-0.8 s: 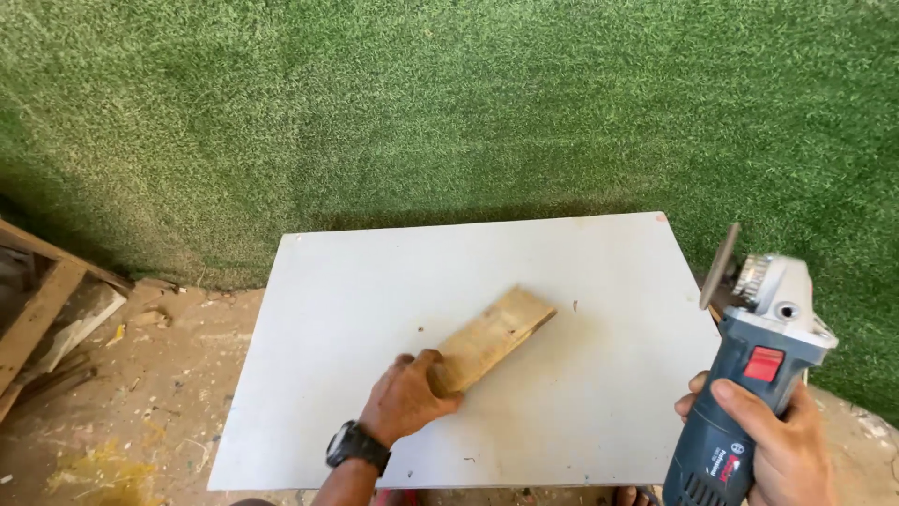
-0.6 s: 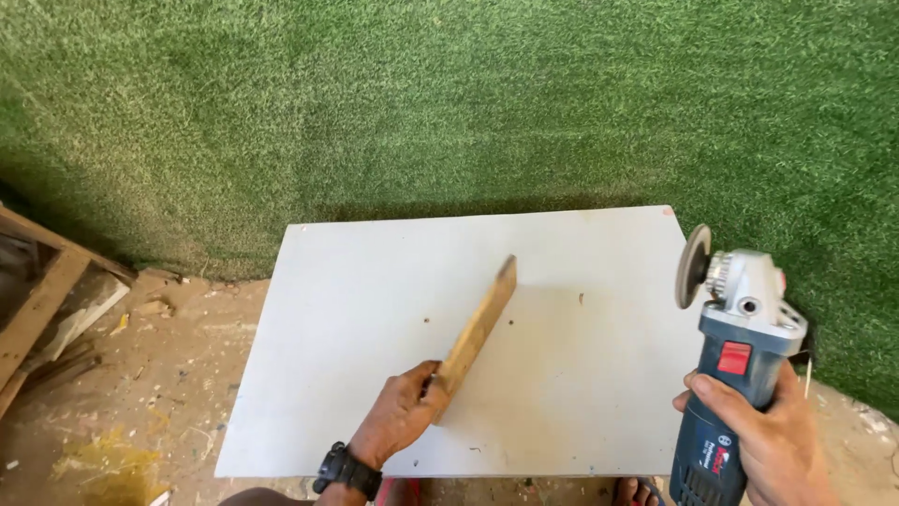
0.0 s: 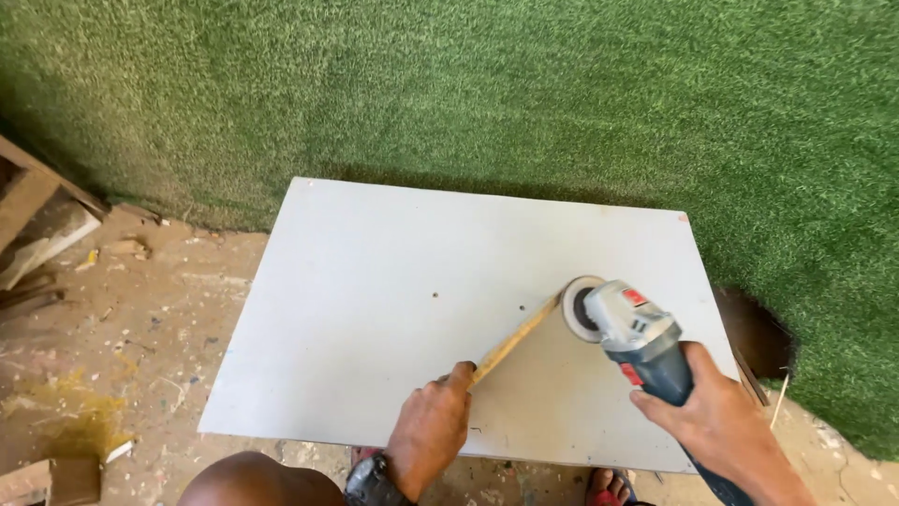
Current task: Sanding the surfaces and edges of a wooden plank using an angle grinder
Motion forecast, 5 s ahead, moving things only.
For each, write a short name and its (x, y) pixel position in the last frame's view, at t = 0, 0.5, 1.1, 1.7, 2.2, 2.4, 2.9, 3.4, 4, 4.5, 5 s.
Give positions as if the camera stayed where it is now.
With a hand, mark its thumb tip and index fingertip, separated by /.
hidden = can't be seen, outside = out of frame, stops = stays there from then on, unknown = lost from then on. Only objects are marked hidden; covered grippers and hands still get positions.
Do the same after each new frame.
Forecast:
short wooden plank: (511, 340) (524, 346) (520, 343) (523, 338) (527, 334) (523, 337) (527, 334) (531, 337) stops
blue and silver angle grinder: (655, 364) (653, 366) (641, 366) (646, 359) (663, 344) (640, 359) (652, 348) (678, 338) (654, 354) (667, 349) (676, 344)
left hand: (463, 397)/(471, 379) (461, 420)/(484, 384) (458, 418)/(483, 383) (457, 416)/(479, 384) (456, 413)/(479, 386) (454, 412)/(478, 384) (449, 417)/(479, 385) (452, 414)/(480, 388) stops
right hand: (634, 397)/(672, 362) (635, 396)/(670, 364) (621, 395)/(659, 367) (623, 388)/(659, 360) (637, 368)/(673, 335) (619, 389)/(656, 362) (627, 377)/(663, 348) (651, 361)/(690, 334) (632, 386)/(670, 360) (643, 378)/(682, 362) (651, 370)/(684, 338)

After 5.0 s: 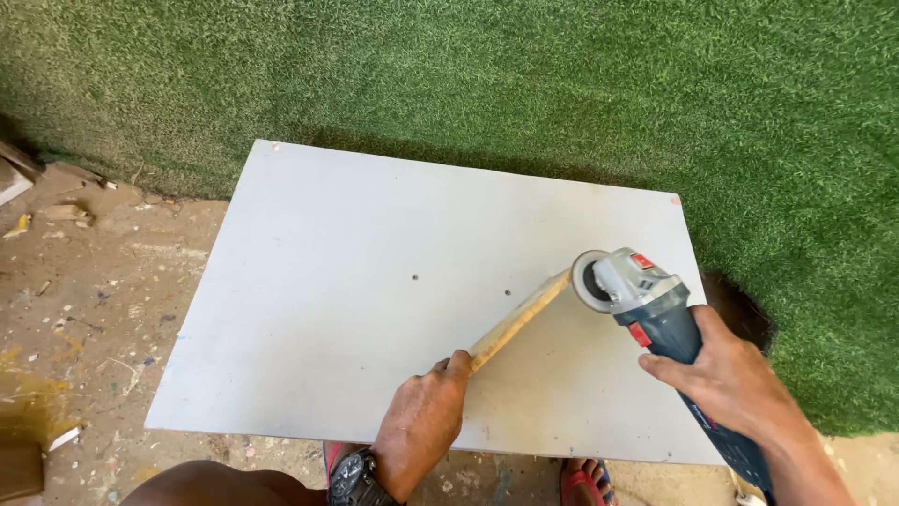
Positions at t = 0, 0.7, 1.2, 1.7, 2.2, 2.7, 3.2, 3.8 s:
short wooden plank: (521, 316) (518, 318) (518, 318) (517, 319) (515, 322) (514, 322) (525, 322) (171, 258)
blue and silver angle grinder: (670, 335) (657, 332) (648, 342) (631, 354) (626, 364) (614, 372) (683, 324) hidden
left hand: (433, 396)/(460, 373) (436, 393)/(460, 372) (433, 393)/(459, 372) (432, 394)/(459, 371) (434, 395)/(458, 378) (433, 398)/(458, 378) (431, 396)/(455, 379) (130, 346)/(144, 334)
right hand: (644, 362)/(678, 328) (630, 360)/(666, 324) (621, 372)/(655, 340) (606, 389)/(646, 361) (603, 396)/(640, 365) (592, 410)/(630, 375) (653, 342)/(692, 310) unknown

